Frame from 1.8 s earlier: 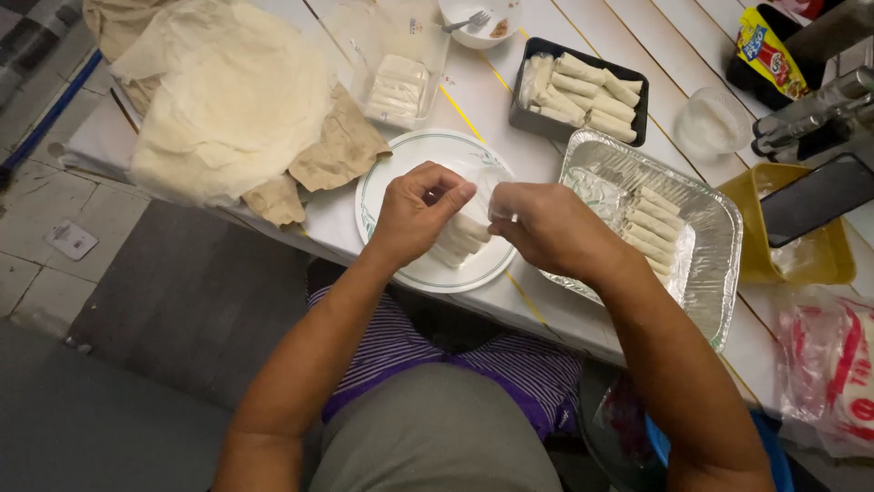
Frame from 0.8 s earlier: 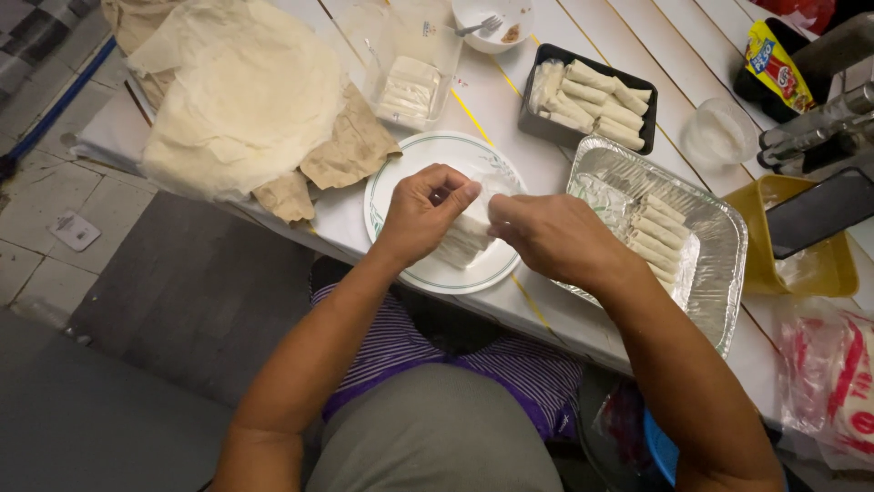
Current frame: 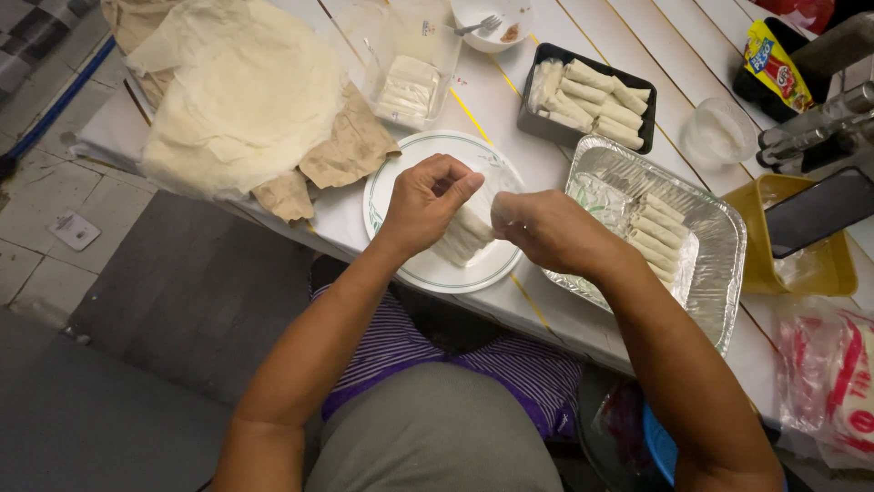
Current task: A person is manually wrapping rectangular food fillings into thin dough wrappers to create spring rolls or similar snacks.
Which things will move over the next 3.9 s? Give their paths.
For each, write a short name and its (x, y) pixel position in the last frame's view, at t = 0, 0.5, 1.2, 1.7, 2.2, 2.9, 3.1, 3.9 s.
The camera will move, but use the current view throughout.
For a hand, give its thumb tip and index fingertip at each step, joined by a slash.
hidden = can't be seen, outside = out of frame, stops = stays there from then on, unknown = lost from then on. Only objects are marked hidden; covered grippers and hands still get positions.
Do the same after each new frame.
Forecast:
left hand: (480, 174)/(476, 186) (486, 174)/(485, 181) (489, 166)/(487, 181) (488, 163)/(482, 177) (468, 226)/(468, 192) (468, 225)/(471, 206) (469, 225)/(471, 209) (486, 200)/(485, 201)
right hand: (505, 234)/(501, 226) (499, 224)/(493, 219) (499, 232)/(503, 221) (491, 228)/(497, 218) (494, 215)/(505, 206) (496, 207)/(504, 194) (505, 196)/(510, 191) (489, 203)/(497, 165)

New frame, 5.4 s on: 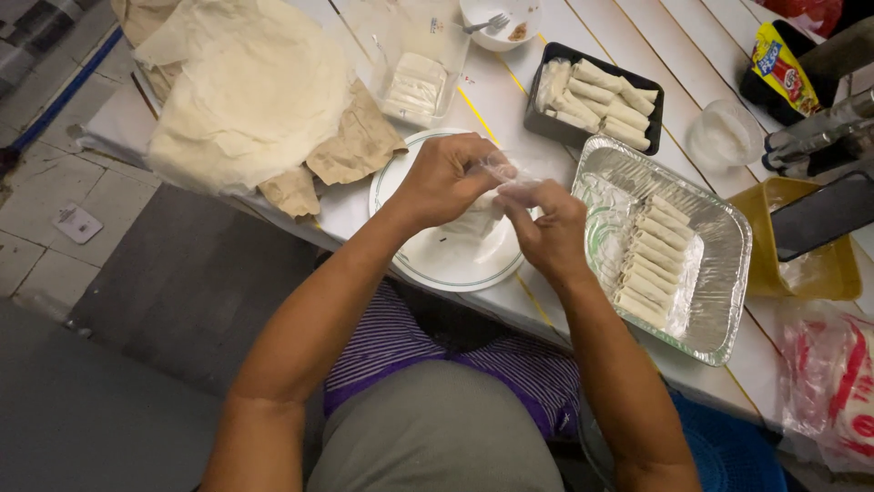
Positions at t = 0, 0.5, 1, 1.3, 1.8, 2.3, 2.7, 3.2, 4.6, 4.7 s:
left hand: (510, 173)/(508, 175) (516, 172)/(513, 177) (524, 184)/(523, 186) (533, 176)/(521, 176) (446, 215)/(452, 194) (460, 217)/(457, 197) (458, 226)/(457, 203) (415, 202)/(441, 192) (467, 243)/(461, 215) (466, 242)/(457, 214)
right hand: (499, 198)/(503, 192) (491, 204)/(504, 189) (496, 209)/(500, 207) (486, 198)/(479, 203) (530, 165)/(519, 166) (520, 179)/(515, 171) (491, 188)/(493, 184) (528, 183)/(507, 184) (445, 282)/(448, 260) (440, 288)/(446, 265)

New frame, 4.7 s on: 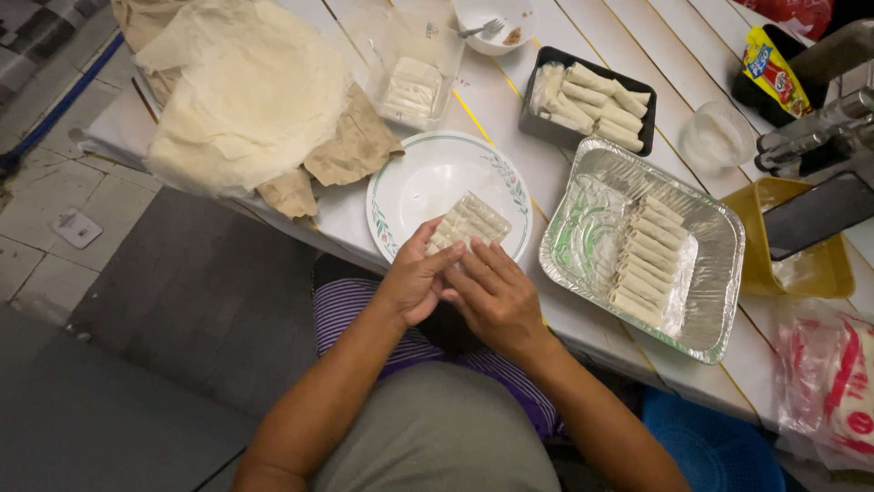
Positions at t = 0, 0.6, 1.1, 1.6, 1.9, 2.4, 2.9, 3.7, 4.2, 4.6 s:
clear plastic bag of spring rolls: (468, 228) (462, 249) (444, 256) (444, 263) (446, 256) (450, 241) (458, 233) (434, 174) (418, 51) (428, 52)
left hand: (462, 244)/(454, 217) (450, 250)/(459, 223) (435, 248)/(443, 221) (441, 249)/(445, 227) (447, 261)/(447, 225) (447, 261)/(454, 195) (461, 243)/(464, 209) (433, 177)/(438, 154) (420, 53)/(420, 36) (430, 42)/(436, 28)
right hand: (437, 289)/(443, 266) (475, 242)/(498, 200) (458, 250)/(471, 202) (443, 273)/(447, 236) (448, 267)/(448, 244) (455, 248)/(448, 233) (468, 225)/(461, 208) (470, 276)/(492, 230) (481, 292)/(508, 255) (480, 284)/(510, 248)

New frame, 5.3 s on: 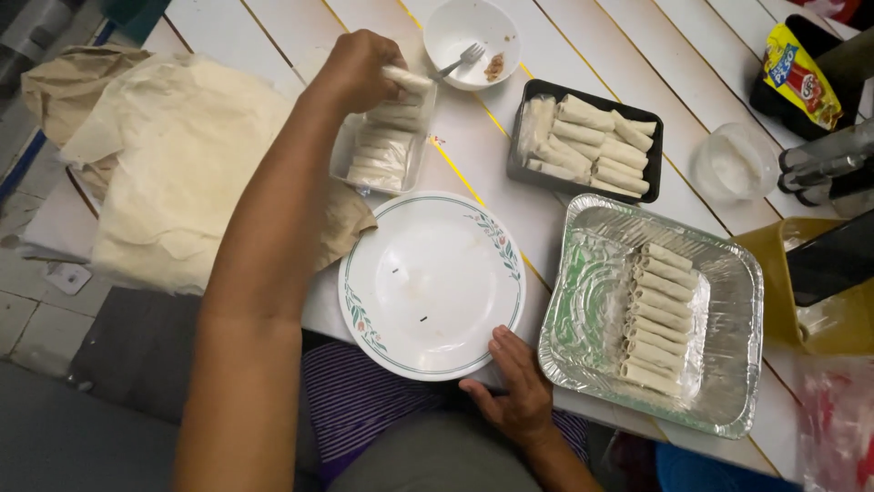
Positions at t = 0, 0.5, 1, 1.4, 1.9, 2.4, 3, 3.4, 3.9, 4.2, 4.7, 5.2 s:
clear plastic bag of spring rolls: (399, 107) (405, 105) (402, 101) (389, 88) (388, 111) (396, 126) (390, 145) (391, 142) (395, 142) (385, 137) stops
left hand: (399, 99)/(401, 77) (401, 105)/(402, 87) (388, 92)/(386, 79) (377, 83)/(373, 60) (379, 98)/(366, 84) (388, 123)/(364, 115) (395, 159)/(374, 131) (376, 165)/(379, 162) (390, 166)/(401, 119) (338, 127)/(373, 81) (390, 179)/(377, 167) (399, 187)/(382, 146)

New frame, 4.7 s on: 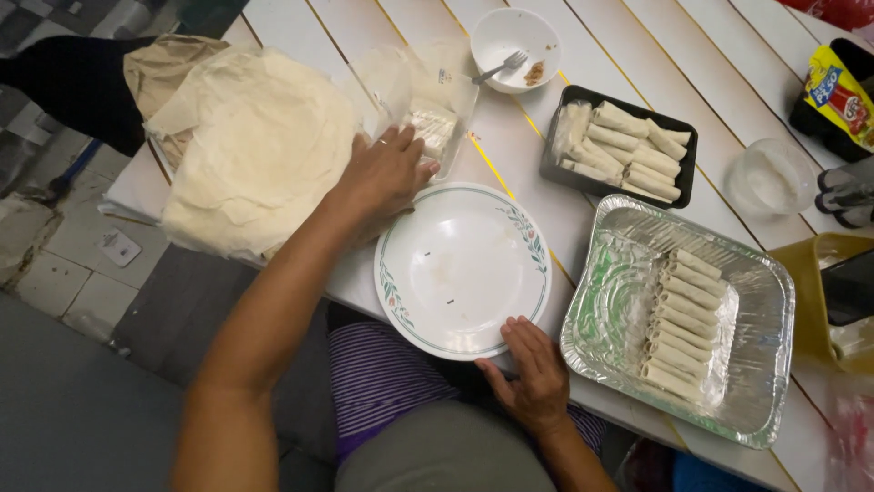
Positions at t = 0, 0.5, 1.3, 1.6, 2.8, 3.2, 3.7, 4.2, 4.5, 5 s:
left hand: (432, 162)/(420, 153) (439, 170)/(426, 132) (623, 452)/(643, 441) (627, 439)/(647, 434) (412, 255)/(408, 239) (411, 259)/(403, 242) (400, 255)/(397, 245) (393, 254)/(392, 246) stops
right hand: (479, 358)/(504, 329) (482, 355)/(510, 327) (488, 365)/(516, 335) (492, 365)/(519, 336) (496, 363)/(519, 338) (490, 358)/(513, 337) (484, 360)/(507, 339) (484, 364)/(504, 347) stops

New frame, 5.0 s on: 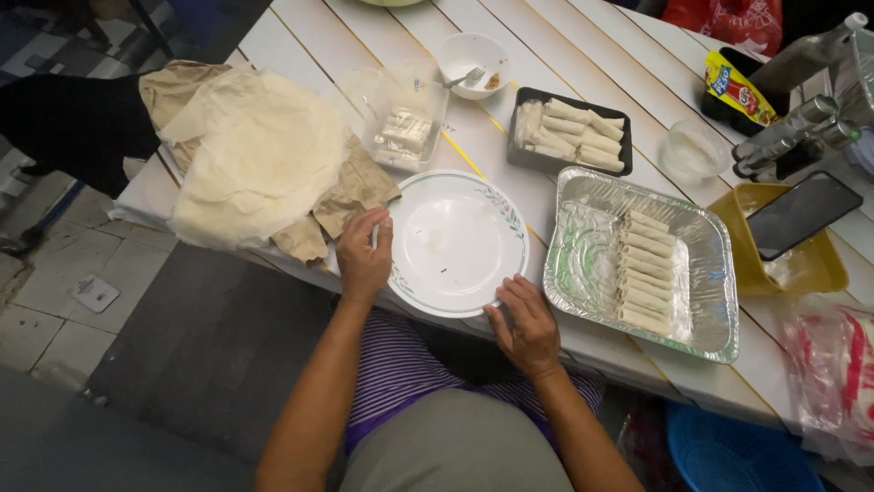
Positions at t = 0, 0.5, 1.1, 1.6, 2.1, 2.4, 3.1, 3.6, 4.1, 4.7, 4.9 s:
right hand: (483, 307)/(495, 291) (486, 303)/(495, 292) (487, 301)/(497, 290) (489, 300)/(498, 288) (490, 300)/(498, 288) (491, 299)/(498, 287) (496, 299)/(499, 285) (509, 307)/(512, 287) (514, 334)/(514, 312) (618, 313)/(624, 304) (619, 320)/(627, 309)

